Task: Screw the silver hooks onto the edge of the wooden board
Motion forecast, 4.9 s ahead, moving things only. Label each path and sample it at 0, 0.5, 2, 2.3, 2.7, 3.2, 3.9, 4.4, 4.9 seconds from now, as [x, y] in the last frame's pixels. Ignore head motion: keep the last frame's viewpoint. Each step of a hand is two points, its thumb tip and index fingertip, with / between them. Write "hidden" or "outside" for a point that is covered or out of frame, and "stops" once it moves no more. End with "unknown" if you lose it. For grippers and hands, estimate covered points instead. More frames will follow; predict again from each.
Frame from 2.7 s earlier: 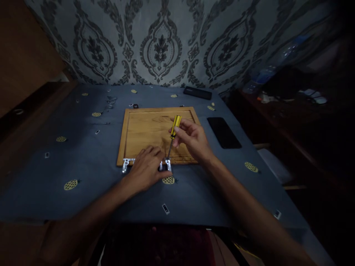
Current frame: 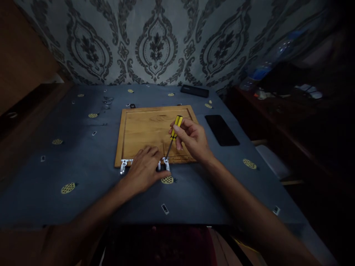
yellow and black screwdriver: [175, 132] [173, 134] [181, 127] [175, 132] [174, 133] [174, 134] [174, 133] [178, 131] [177, 133]
right hand: [172, 126]/[174, 131] [168, 132]/[172, 134] [178, 121]/[180, 127] [171, 128]/[175, 131] [168, 131]/[175, 131] [171, 130]/[170, 130] [170, 130]/[170, 130] [175, 125]/[178, 128] [172, 128]/[175, 130]

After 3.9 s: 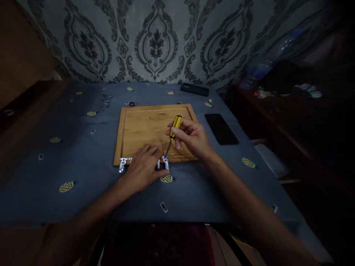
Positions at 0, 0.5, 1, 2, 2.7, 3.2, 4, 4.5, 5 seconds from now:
yellow and black screwdriver: [174, 132] [178, 129] [177, 131] [175, 132] [175, 133] [183, 126] [175, 131] stops
right hand: [170, 129]/[169, 128] [174, 123]/[178, 127] [172, 126]/[175, 129] [171, 130]/[172, 130] [170, 130]/[172, 131] [181, 119]/[178, 122] [171, 127]/[172, 130] [170, 131]/[170, 131] [168, 135]/[172, 134]

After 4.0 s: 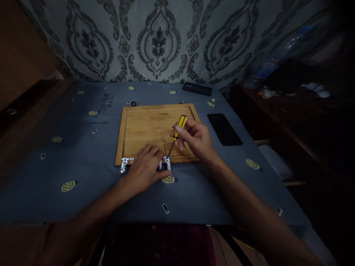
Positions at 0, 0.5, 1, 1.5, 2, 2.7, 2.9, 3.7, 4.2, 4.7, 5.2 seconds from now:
yellow and black screwdriver: [178, 132] [178, 133] [178, 134] [181, 131] [181, 130] [178, 132] [177, 135] [177, 139] [185, 136] [180, 137] [178, 139]
right hand: [174, 127]/[175, 130] [173, 131]/[173, 131] [171, 135]/[174, 134] [175, 128]/[179, 130] [178, 124]/[176, 126] [173, 130]/[175, 132] [170, 138]/[171, 135] [168, 146]/[176, 144] [178, 135]/[179, 135] [173, 139]/[176, 141] [169, 143]/[175, 145]

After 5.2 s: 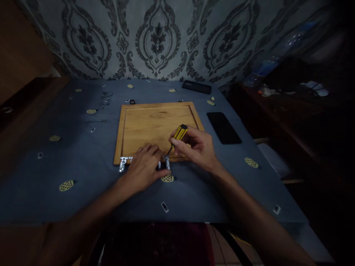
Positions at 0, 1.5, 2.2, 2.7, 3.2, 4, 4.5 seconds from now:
yellow and black screwdriver: [177, 137] [177, 147] [181, 142] [179, 143] [176, 143] [195, 141] [184, 143]
right hand: [168, 142]/[174, 144] [169, 146]/[175, 151] [171, 140]/[181, 147] [168, 142]/[178, 148] [169, 148]/[170, 144] [180, 141]/[185, 141] [175, 144]/[184, 147]

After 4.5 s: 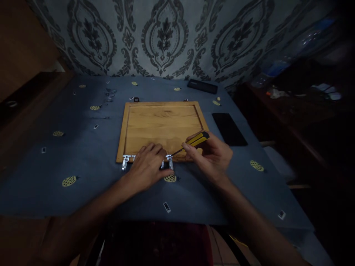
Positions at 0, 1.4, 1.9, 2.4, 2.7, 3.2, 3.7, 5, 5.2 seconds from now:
yellow and black screwdriver: [190, 143] [187, 145] [189, 144] [186, 146] [185, 146] [186, 147] [199, 146] [186, 148] [186, 147]
right hand: [180, 144]/[189, 147] [176, 144]/[187, 148] [178, 143]/[186, 146] [175, 147]/[183, 150] [177, 151]/[178, 146] [175, 151]/[186, 154] [185, 146]/[191, 152] [176, 150]/[181, 151] [177, 151]/[177, 143]

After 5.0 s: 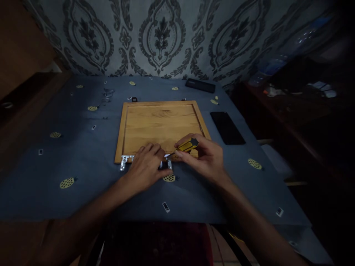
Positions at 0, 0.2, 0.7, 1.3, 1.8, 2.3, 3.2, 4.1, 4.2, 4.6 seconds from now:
right hand: [174, 150]/[179, 150] [175, 151]/[174, 143] [172, 151]/[183, 154] [178, 145]/[187, 153] [175, 147]/[183, 152] [179, 149]/[176, 144] [179, 146]/[184, 148] [179, 145]/[181, 147] [178, 146]/[180, 146] [179, 150]/[175, 144]

